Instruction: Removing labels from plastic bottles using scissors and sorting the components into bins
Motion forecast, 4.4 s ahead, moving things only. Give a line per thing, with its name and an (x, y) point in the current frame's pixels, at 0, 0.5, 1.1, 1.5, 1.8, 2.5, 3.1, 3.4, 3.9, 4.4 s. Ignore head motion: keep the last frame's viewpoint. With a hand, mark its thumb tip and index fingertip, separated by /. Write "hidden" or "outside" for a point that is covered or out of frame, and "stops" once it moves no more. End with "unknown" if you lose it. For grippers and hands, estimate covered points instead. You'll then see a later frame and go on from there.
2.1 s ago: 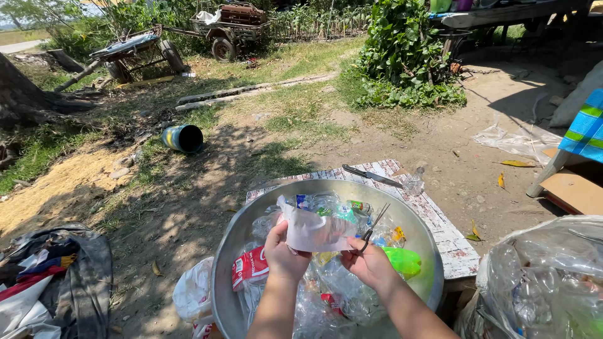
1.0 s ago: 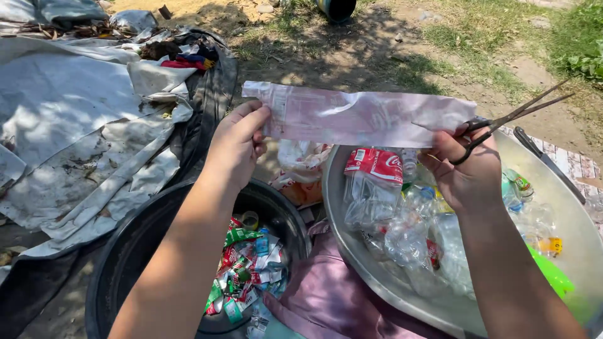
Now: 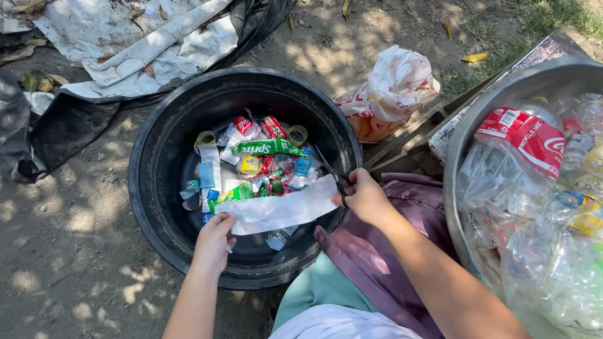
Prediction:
black-handled scissors: (334, 176) (329, 182) (328, 204) (346, 210) (554, 236) (528, 271) (521, 266) (547, 276) outside (507, 263)
red label strip with white back: (279, 209) (270, 211) (253, 242) (253, 242) hidden hidden hidden hidden hidden hidden
large clear unlabeled bottle: (528, 259) (528, 259) (528, 259) (528, 259) (528, 259) (528, 259) outside outside outside outside
left hand: (231, 217)/(234, 214) (221, 231)/(221, 225) (213, 238)/(205, 223) (212, 228)/(207, 196) (250, 183)/(240, 162) (446, 266)/(451, 230) (484, 249)/(493, 222) (549, 281)/(562, 256) (600, 264)/(600, 215) (471, 287)/(460, 273)
right hand: (333, 199)/(348, 184) (330, 203)/(345, 188) (326, 225)/(335, 207) (333, 232)/(343, 210) (501, 277)/(485, 232) (497, 287)/(510, 281) (496, 292)/(513, 268) (518, 288)/(550, 282) (598, 287)/outside (528, 288)/(545, 265)

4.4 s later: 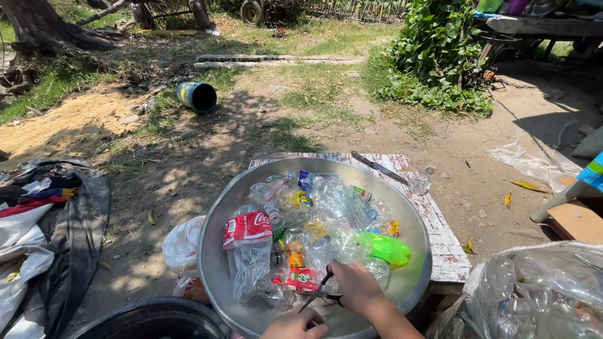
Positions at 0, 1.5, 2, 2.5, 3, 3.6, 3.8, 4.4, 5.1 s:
black-handled scissors: (318, 293) (314, 267) (323, 292) (323, 289) (319, 299) (316, 309) (315, 312) (316, 310) (360, 278)
small crushed bottle with red C2 label: (297, 280) (297, 280) (299, 269) (284, 268) (284, 264) (280, 266) (278, 266) (273, 270) (309, 283)
left hand: (322, 332)/(316, 327) outside (302, 279)/(302, 271) (275, 269)/(285, 263) (278, 275)/(278, 260) (266, 276)/(277, 260) (268, 278)/(268, 258) (280, 279)/(277, 264) (303, 297)/(293, 277)
right hand: (344, 294)/(332, 272) (319, 290)/(329, 271) (312, 318)/(320, 283) (314, 314)/(319, 311) (311, 326)/(327, 319) (310, 335)/(333, 326) (312, 336)/(334, 330) (311, 334)/(335, 330) (336, 286)/(357, 267)

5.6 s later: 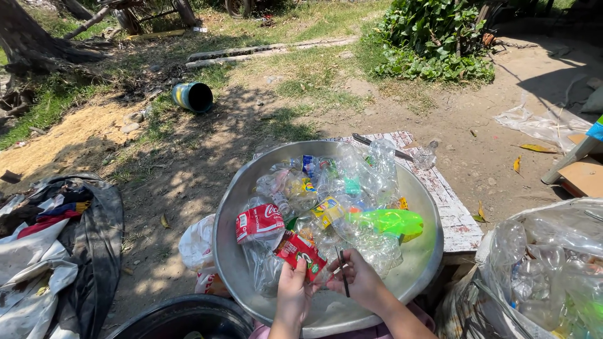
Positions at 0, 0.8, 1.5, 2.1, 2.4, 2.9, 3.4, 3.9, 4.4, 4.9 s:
black-handled scissors: (342, 268) (324, 288) (327, 287) (327, 286) (327, 285) (326, 284) (332, 273) (335, 266) (337, 269) (339, 286)
small crushed bottle with red C2 label: (301, 256) (281, 259) (295, 257) (292, 257) (290, 255) (291, 254) (296, 232) (311, 219) (317, 224) (327, 232)
left hand: (301, 262)/(304, 256) (272, 262)/(282, 253) (289, 259)/(297, 244) (294, 263)/(295, 249) (292, 263)/(294, 248) (293, 262)/(295, 248) (303, 258)/(292, 239) (312, 237)/(303, 223) (315, 243)/(310, 228) (316, 253)/(310, 237)
right hand: (331, 289)/(338, 264) (329, 318)/(339, 311) (326, 314)/(340, 307) (327, 312)/(346, 308) (327, 309)/(344, 309) (326, 310)/(342, 311) (325, 292)/(342, 297) (323, 275)/(339, 290) (326, 281)/(339, 293) (338, 309)/(347, 312)

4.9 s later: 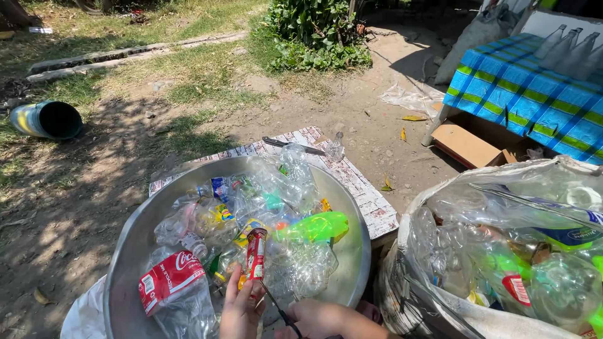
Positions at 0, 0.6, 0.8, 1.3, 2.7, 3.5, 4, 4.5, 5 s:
black-handled scissors: (281, 312) (281, 325) (278, 314) (264, 323) (271, 326) (272, 323) stops
small crushed bottle with red C2 label: (256, 256) (247, 257) (234, 255) (231, 264) (238, 279) stops
left hand: (249, 284)/(240, 266) (241, 285)/(238, 263) (229, 282)/(226, 260) (231, 295)/(224, 271) (246, 311)/(237, 289) (248, 312)/(238, 287) (252, 315)/(238, 290) stops
right hand: (284, 337)/(295, 337) outside outside outside outside outside outside stops

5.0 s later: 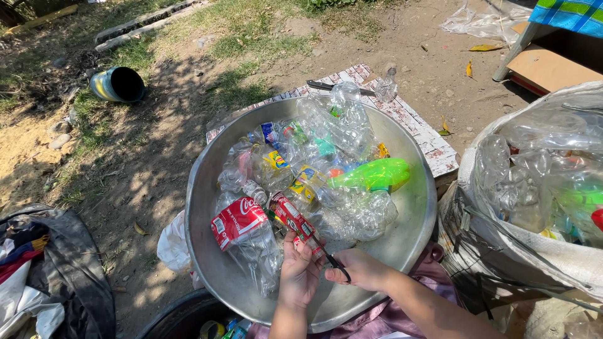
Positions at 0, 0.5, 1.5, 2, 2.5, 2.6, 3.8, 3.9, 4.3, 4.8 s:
left hand: (309, 250)/(295, 228) (308, 251)/(295, 231) (309, 251)/(296, 232) (310, 252)/(296, 233) (312, 253)/(297, 237) (311, 252)/(297, 241) (308, 250)/(289, 238) (309, 250)/(290, 240) (314, 251)/(294, 241) (317, 252)/(297, 237)
right hand: (327, 274)/(345, 279) (328, 275)/(344, 280) (328, 274)/(346, 281) (329, 273)/(345, 279) (330, 275)/(345, 279) (328, 275)/(343, 277) (331, 274)/(342, 277) (332, 273)/(342, 276) (345, 258)/(351, 279) (335, 274)/(347, 285)

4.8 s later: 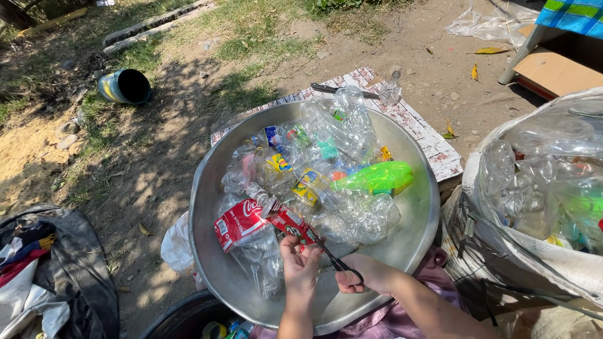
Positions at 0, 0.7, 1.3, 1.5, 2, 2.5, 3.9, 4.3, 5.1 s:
black-handled scissors: (332, 257) (334, 253) (333, 252) (333, 252) (330, 252) (345, 244) (331, 220) stops
small crushed bottle with red C2 label: (290, 224) (294, 218) (296, 219) (295, 219) (289, 221) (284, 216) (318, 201) stops
left hand: (318, 254)/(298, 238) (319, 249)/(300, 233) (322, 250)/(301, 236) (323, 251)/(302, 237) (315, 248)/(296, 236) (304, 237)/(286, 227) (325, 227)/(320, 219) (319, 229)/(318, 225) (319, 231)/(316, 225)
right hand: (337, 276)/(349, 287) (336, 274)/(344, 273) (334, 275)/(343, 275) (335, 274)/(347, 276) (330, 275)/(346, 277) (350, 267)/(356, 259) (334, 235)/(338, 209) stops

